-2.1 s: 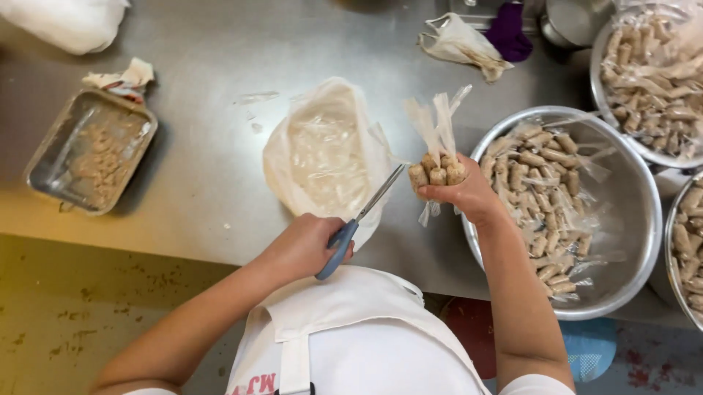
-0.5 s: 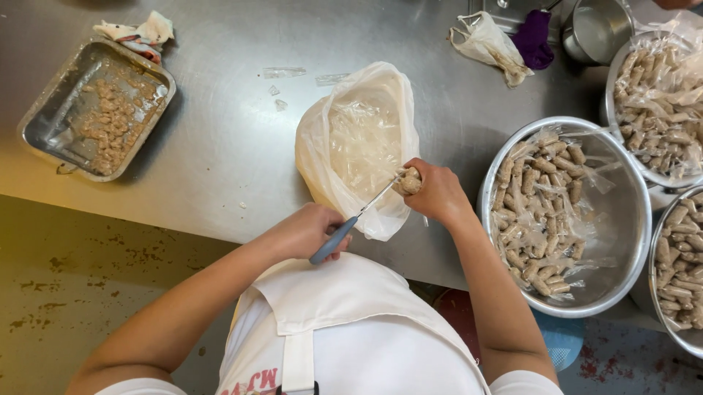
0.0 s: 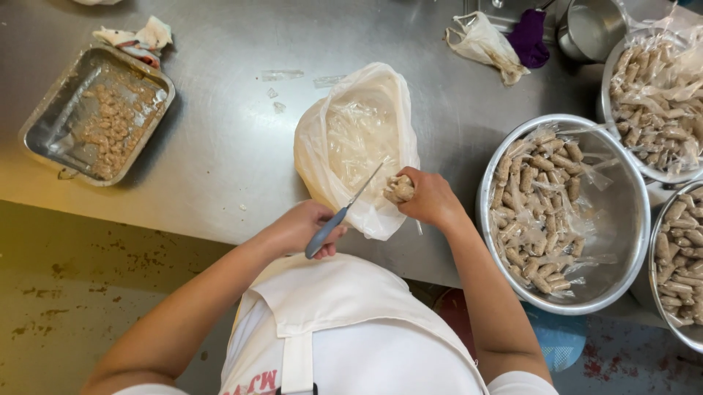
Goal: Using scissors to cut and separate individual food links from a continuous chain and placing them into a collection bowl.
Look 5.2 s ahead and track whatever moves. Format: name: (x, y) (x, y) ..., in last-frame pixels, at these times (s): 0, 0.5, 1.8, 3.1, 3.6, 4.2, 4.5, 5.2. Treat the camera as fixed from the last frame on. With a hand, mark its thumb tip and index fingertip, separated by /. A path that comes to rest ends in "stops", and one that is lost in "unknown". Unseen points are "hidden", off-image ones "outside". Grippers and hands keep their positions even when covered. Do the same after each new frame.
blue-handled scissors: (342, 214) (381, 231) (364, 219) (354, 190) (337, 113) (321, 110) (310, 124) (315, 128)
white plastic bag of casing scraps: (357, 148) (357, 148) (357, 148) (357, 148) (357, 148) (365, 150) (376, 144) (368, 152)
bunch of wrapped sausage links: (400, 189) (442, 137) (426, 155) (584, 224) hidden hidden hidden hidden
left hand: (344, 234)/(340, 239) (389, 253)/(385, 265) (370, 242)/(368, 252) (358, 207)/(361, 216) (358, 134)/(346, 117) (326, 137)/(311, 115) (324, 149)/(307, 125) (324, 155)/(313, 128)
right hand: (400, 209)/(395, 182) (441, 131)/(435, 122) (420, 149)/(422, 141) (603, 224)/(587, 225) (541, 144)/(540, 137) (422, 136)/(419, 104) (392, 139)/(383, 122) (400, 182)/(388, 168)

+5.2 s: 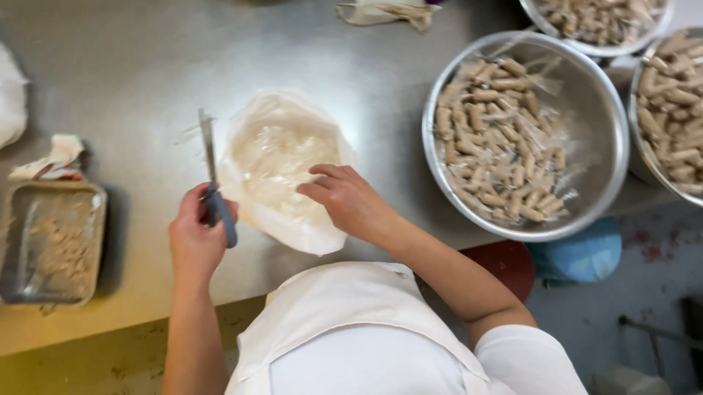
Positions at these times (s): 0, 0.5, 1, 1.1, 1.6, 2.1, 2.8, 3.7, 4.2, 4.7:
blue-handled scissors: (212, 189) (215, 187) (243, 180) (244, 178) (268, 166) (277, 166) (290, 182) (276, 226) (293, 222) (314, 233)
bunch of wrapped sausage links: hidden hidden hidden (506, 74) (518, 91) (545, 97) (526, 123) (494, 122) (495, 133) (373, 155)
left hand: (233, 209)/(212, 188) (242, 200)/(220, 182) (270, 191)/(249, 175) (272, 188)/(249, 174) (290, 178)/(270, 159) (295, 177)/(282, 157) (306, 198)/(289, 176) (283, 238)/(270, 218) (297, 236)/(288, 219) (325, 265)/(304, 259)
right hand: (323, 198)/(301, 192) (473, 124)/(481, 115) (490, 112)/(487, 91) (515, 96)/(516, 75) (501, 108)/(519, 93) (537, 117)/(548, 102) (518, 131)/(538, 118) (482, 129)/(498, 125) (470, 132)/(476, 132) (361, 183)/(363, 149)

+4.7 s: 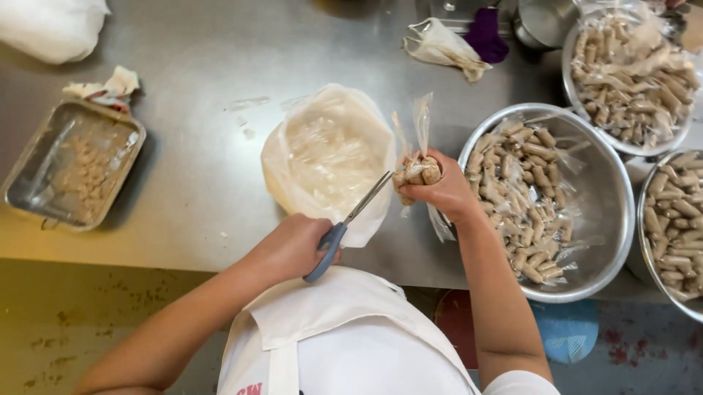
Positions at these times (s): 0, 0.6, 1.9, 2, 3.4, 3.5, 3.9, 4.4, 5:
blue-handled scissors: (343, 226) (327, 221) (326, 234) (325, 237) (320, 241) (320, 238) (302, 229) (350, 242) (338, 234)
bunch of wrapped sausage links: (417, 172) (396, 181) (383, 186) (383, 187) (383, 184) (381, 186) (400, 164) (408, 149) (405, 153)
left hand: (346, 258)/(326, 247) (325, 246)/(314, 240) (330, 259)/(324, 260) (330, 264)/(322, 265) (321, 269)/(305, 268) (323, 267)/(305, 267) (305, 252)/(309, 258) (358, 266)/(358, 277) (348, 252)/(348, 263)
right hand: (399, 194)/(409, 164) (387, 200)/(388, 175) (388, 193)/(387, 175) (390, 193)/(389, 175) (381, 197)/(377, 171) (380, 196)/(375, 172) (386, 175)/(395, 153) (409, 142)/(403, 128) (409, 145)/(406, 137)

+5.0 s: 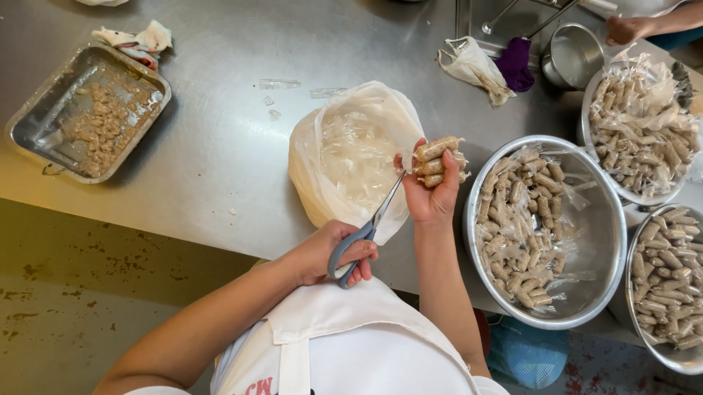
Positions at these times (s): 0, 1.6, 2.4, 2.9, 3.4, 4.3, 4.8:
blue-handled scissors: (369, 228) (336, 222) (394, 206) (425, 197) (443, 205) (433, 216) (438, 212)
bunch of wrapped sausage links: (439, 161) (410, 189) hidden hidden hidden hidden hidden
bunch of wrapped sausage links: hidden hidden hidden (557, 193) (571, 207) (559, 202) (543, 216)
left hand: (378, 248)/(374, 258) (337, 239)/(336, 250) unknown
right hand: (446, 154)/(442, 145) (406, 181)/(411, 179) (636, 248)/(637, 245) (544, 204)/(553, 199) (566, 208)/(573, 204) (561, 203)/(560, 198) (536, 224)/(542, 210)

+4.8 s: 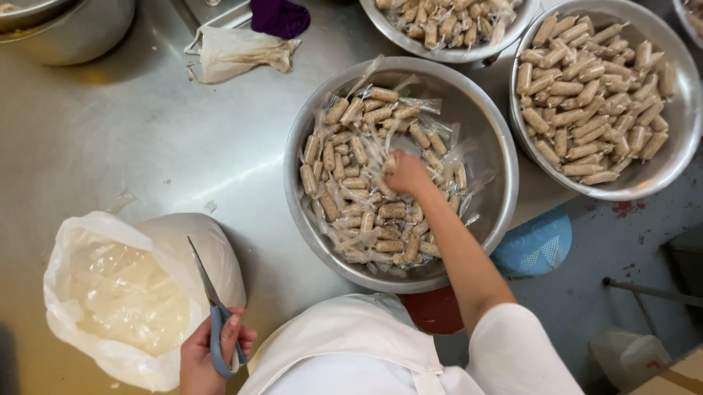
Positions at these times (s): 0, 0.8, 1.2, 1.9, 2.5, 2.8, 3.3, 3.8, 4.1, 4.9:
blue-handled scissors: (216, 306) (224, 312) (239, 328) outside outside outside outside outside outside outside
bunch of wrapped sausage links: (392, 163) (407, 143) (314, 195) (156, 297) (142, 327) (159, 306) (153, 335) (125, 267) (141, 261) (108, 290)
left hand: (235, 315)/(244, 312) (243, 323)/(248, 319) (248, 357)/(237, 361) outside outside outside outside outside outside outside
right hand: (388, 181)/(392, 155) (403, 155)/(413, 133) (306, 225)/(305, 196) (170, 312)/(146, 290) (156, 344)/(140, 318) (176, 321)/(157, 297) (167, 351)/(149, 324) (110, 269)/(106, 252) (128, 264)/(127, 246) (116, 290)/(92, 269)

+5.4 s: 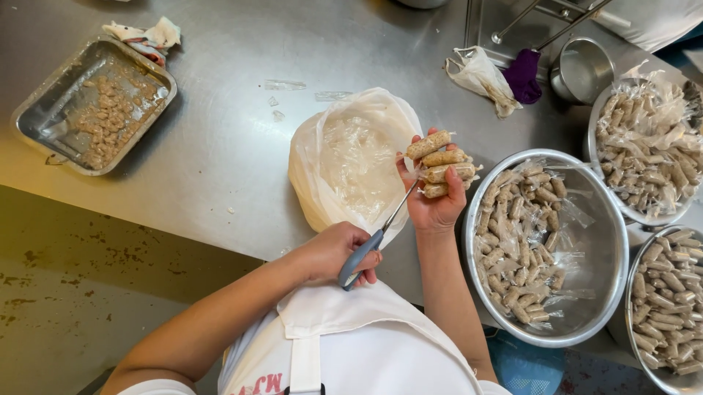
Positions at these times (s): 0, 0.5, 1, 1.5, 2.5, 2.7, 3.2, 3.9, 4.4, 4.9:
blue-handled scissors: (379, 234) (373, 231) (370, 229) (376, 220) (352, 217) (355, 207) (423, 217) (441, 234) (455, 240) (455, 237)
bunch of wrapped sausage links: (442, 163) (437, 166) (430, 170) (427, 175) (454, 195) (532, 243) hidden hidden hidden hidden
bunch of wrapped sausage links: hidden hidden hidden hidden hidden hidden hidden (579, 251) (569, 267) (585, 252)
left hand: (382, 263)/(377, 268) (378, 256)/(376, 268) (375, 251)/(375, 264) (381, 238)/(384, 251) (362, 229)/(360, 242) (361, 223)/(362, 235) (428, 232)/(423, 242) (450, 250)/(441, 255) (463, 257)/(456, 261) (464, 255)/(457, 259)
right hand: (449, 167)/(450, 150) (450, 170)/(446, 155) (446, 177)/(440, 159) (444, 180)/(437, 163) (475, 201)/(471, 184) (551, 245)/(544, 232) (581, 258)/(584, 260) (568, 250)/(567, 249) (553, 272)/(572, 269) (566, 249)/(580, 247)

